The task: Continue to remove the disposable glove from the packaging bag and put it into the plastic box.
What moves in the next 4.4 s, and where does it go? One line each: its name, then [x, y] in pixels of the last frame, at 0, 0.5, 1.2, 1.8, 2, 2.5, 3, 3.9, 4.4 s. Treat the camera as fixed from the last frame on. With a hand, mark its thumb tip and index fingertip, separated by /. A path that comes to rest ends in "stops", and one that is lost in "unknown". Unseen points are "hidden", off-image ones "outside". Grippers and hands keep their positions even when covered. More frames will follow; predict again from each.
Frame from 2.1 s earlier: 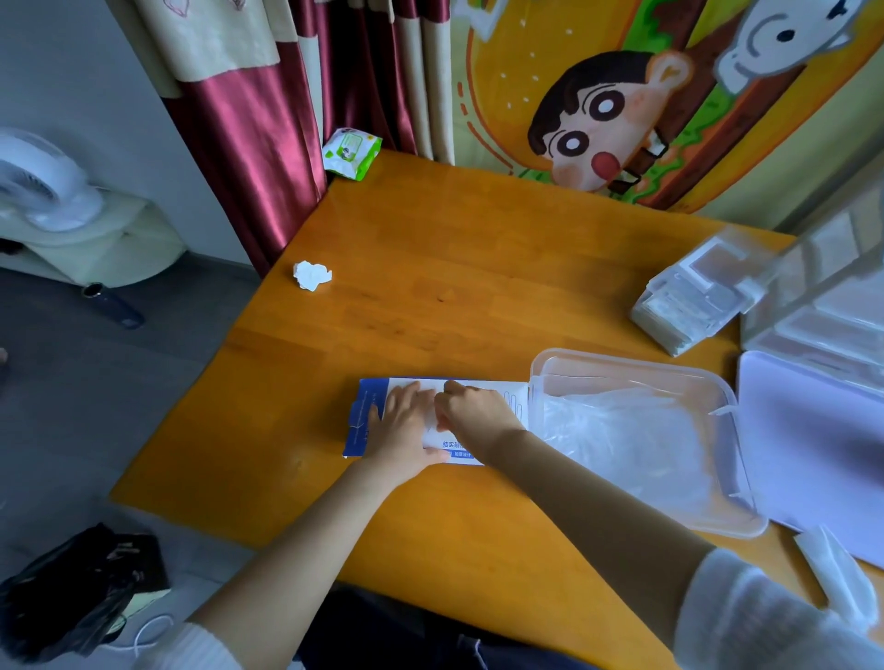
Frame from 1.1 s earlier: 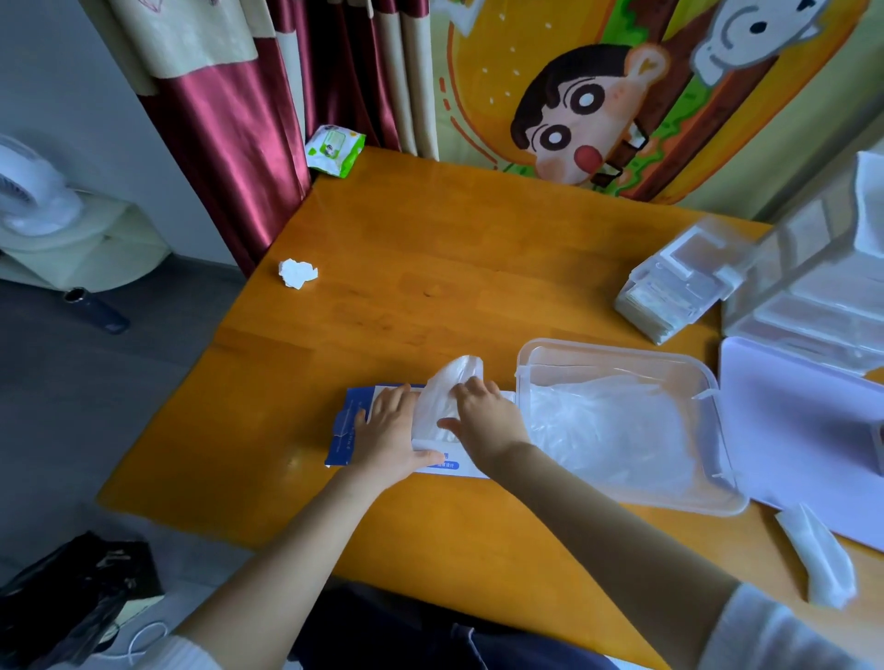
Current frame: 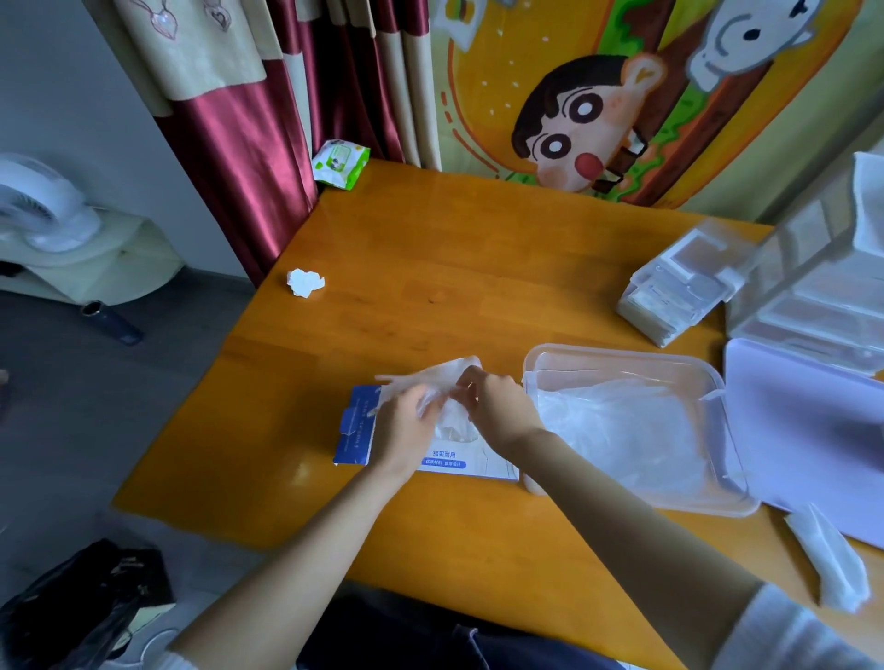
blue and white glove package: [430, 437] [430, 437] [437, 419] stops
clear disposable glove: [434, 387] [429, 378] [490, 377] [571, 335] [587, 345] [611, 363] [627, 393] [635, 430] [609, 426]
clear disposable glove: hidden hidden hidden [460, 400] [449, 407] [410, 393] stops
left hand: [447, 395]/[435, 415] [445, 393]/[426, 408] [453, 444]/[451, 427] [455, 450]/[460, 414] [479, 440]/[470, 400] [567, 364]/[550, 372] [570, 345]/[562, 359] [582, 454]/[585, 432] [546, 457]/[575, 440]
right hand: [454, 385]/[463, 387] [441, 381]/[448, 371] [527, 354]/[524, 365] [611, 304]/[602, 312] [631, 312]/[610, 328] [671, 335]/[627, 349] [661, 401]/[651, 410] [690, 443]/[683, 403] [614, 468]/[596, 436]

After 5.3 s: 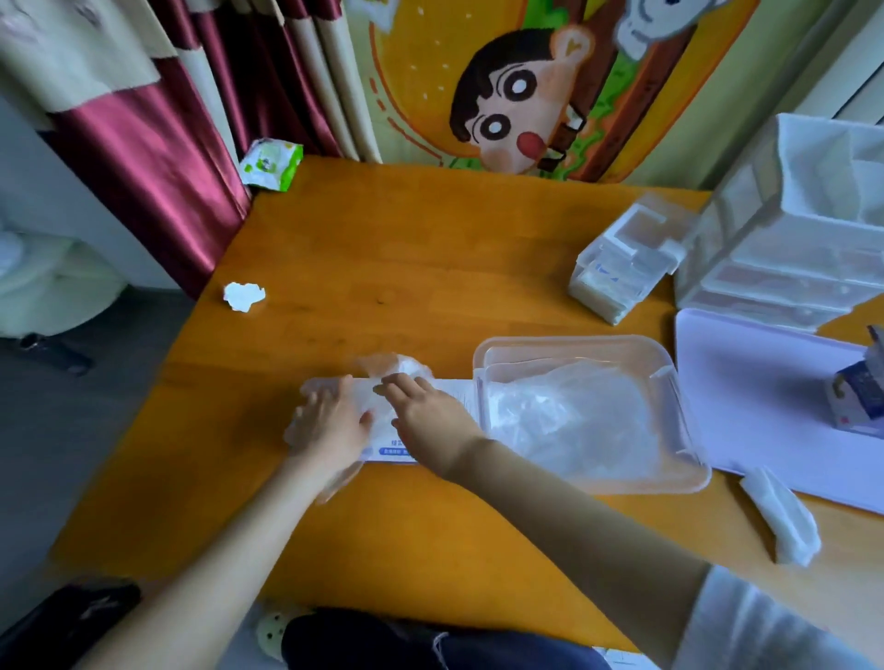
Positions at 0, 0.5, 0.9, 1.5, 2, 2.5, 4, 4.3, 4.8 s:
clear disposable glove: [359, 401] [369, 415] [413, 374] [498, 359] [564, 376] [574, 395] [579, 420] [573, 426] [573, 426]
clear disposable glove: hidden hidden [346, 437] [344, 414] [344, 414] [344, 414] [344, 414] [341, 410] [391, 411]
left hand: [366, 403]/[345, 373] [381, 384]/[376, 389] [412, 411]/[412, 399] [406, 360]/[417, 366] [503, 339]/[503, 351] [506, 388]/[511, 369] [544, 405]/[555, 386] [417, 397]/[419, 370] [388, 424]/[373, 381]
right hand: [405, 412]/[378, 377] [378, 406]/[394, 391] [448, 365]/[431, 379] [546, 338]/[533, 353] [663, 319]/[585, 343] [600, 406]/[612, 391] [569, 412]/[564, 383] [474, 397]/[448, 369] [399, 400]/[400, 387]

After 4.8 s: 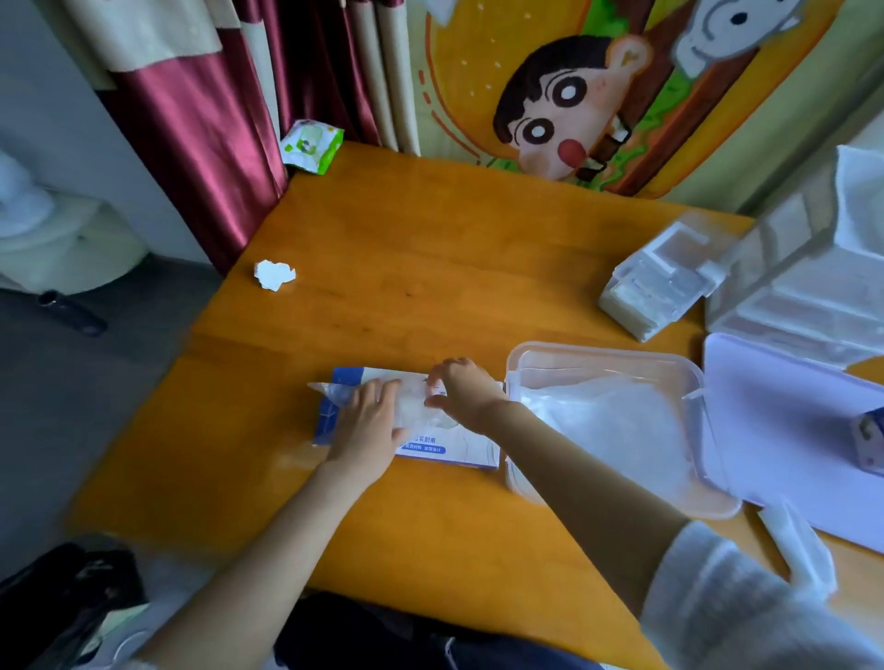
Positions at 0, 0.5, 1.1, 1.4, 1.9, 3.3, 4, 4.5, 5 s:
clear disposable glove: [407, 405] [474, 348] [526, 353] [544, 391] [603, 441] [582, 440] [598, 435] [606, 437] [606, 437]
left hand: [412, 417]/[401, 373] [424, 396]/[411, 341] [536, 353]/[560, 360] [532, 348]/[551, 362] [586, 352]/[593, 345] [535, 431]/[563, 403] [563, 427]/[580, 403] [421, 425]/[412, 374] [420, 443]/[400, 395]
right hand: [425, 395]/[426, 381] [517, 321]/[522, 314] [547, 382]/[557, 315] [592, 330]/[591, 329] [626, 373]/[640, 365] [593, 440]/[584, 412] [598, 411]/[579, 389] [447, 411]/[425, 379] [440, 410]/[425, 416]

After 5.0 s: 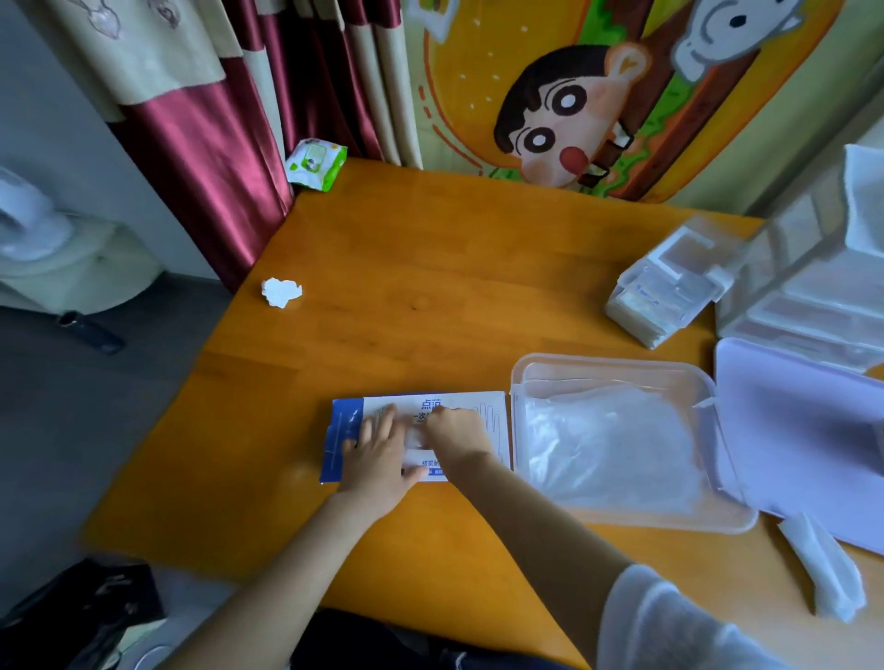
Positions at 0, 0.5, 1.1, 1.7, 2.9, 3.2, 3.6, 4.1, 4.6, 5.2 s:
clear disposable glove: [416, 435] [425, 429] [427, 436] [429, 431] [499, 379] [541, 371] [584, 412] [583, 393] [614, 402] [620, 435]
left hand: [427, 458]/[406, 409] [429, 466]/[410, 408] [436, 465]/[417, 399] [441, 460]/[421, 397] [443, 466]/[424, 406] [432, 374]/[443, 341] [572, 419]/[572, 400] [549, 391]/[554, 411] [564, 363]/[561, 390] [545, 435]/[562, 397]
right hand: [446, 424]/[432, 430] [468, 426]/[447, 414] [446, 419]/[447, 434] [448, 460]/[444, 432] [567, 344]/[538, 321] [593, 350]/[571, 335] [601, 386]/[592, 386] [596, 392]/[595, 387] [656, 380]/[661, 413] [638, 415]/[658, 390]

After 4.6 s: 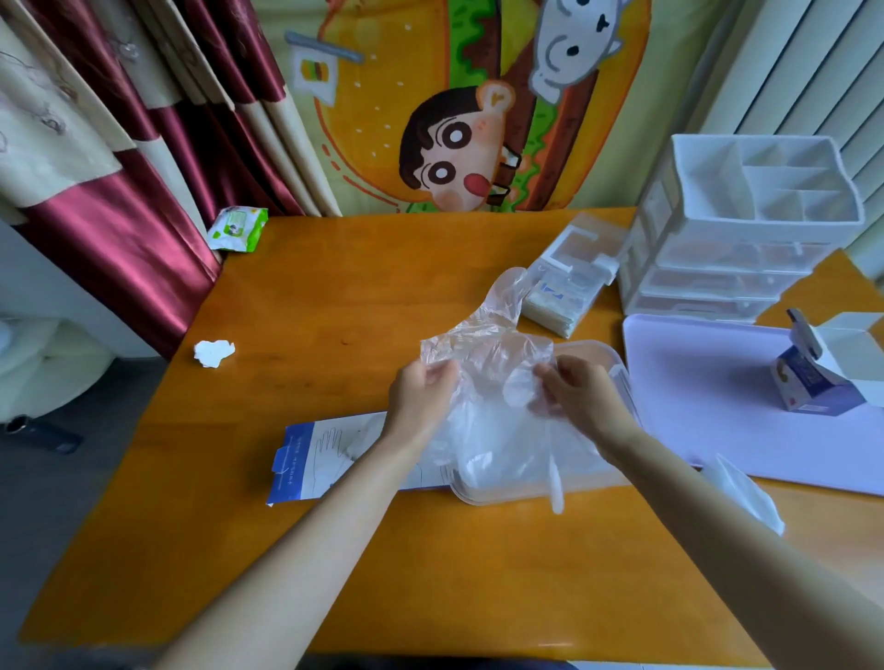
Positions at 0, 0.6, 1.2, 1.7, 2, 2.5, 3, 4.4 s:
clear disposable glove: [492, 387] [531, 419] [533, 429] [531, 428] [524, 426] stops
left hand: [454, 362]/[452, 387] [469, 435]/[479, 396] [486, 446]/[506, 423] [477, 465]/[498, 433] [451, 406]/[465, 390] [379, 470]/[352, 423] [380, 475]/[353, 431] [384, 461]/[353, 423]
right hand: [539, 362]/[544, 389] [549, 399]/[565, 372] [558, 413]/[527, 394] [561, 443]/[547, 408] [501, 403]/[493, 391] [372, 433]/[379, 408] [418, 414]/[398, 412] [392, 446]/[398, 452]

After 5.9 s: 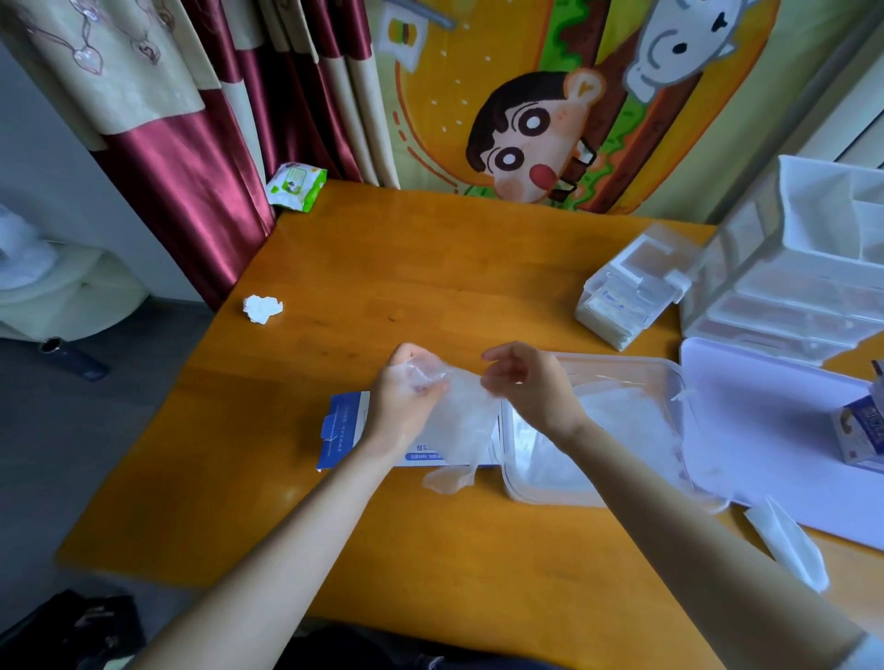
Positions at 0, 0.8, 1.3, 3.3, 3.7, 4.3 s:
clear disposable glove: [453, 414] [533, 370] [552, 392] [586, 435] [574, 437] [575, 429]
clear disposable glove: hidden [447, 430] [446, 441] [423, 431] stops
left hand: [448, 376]/[441, 369] [429, 460]/[439, 427] [434, 498]/[448, 434] [531, 438]/[540, 436] [513, 467]/[531, 453] [542, 450]/[546, 439]
right hand: [487, 379]/[485, 362] [566, 335]/[565, 325] [605, 373]/[598, 348] [620, 434]/[622, 449] [594, 442]/[573, 427] [594, 421]/[582, 400]

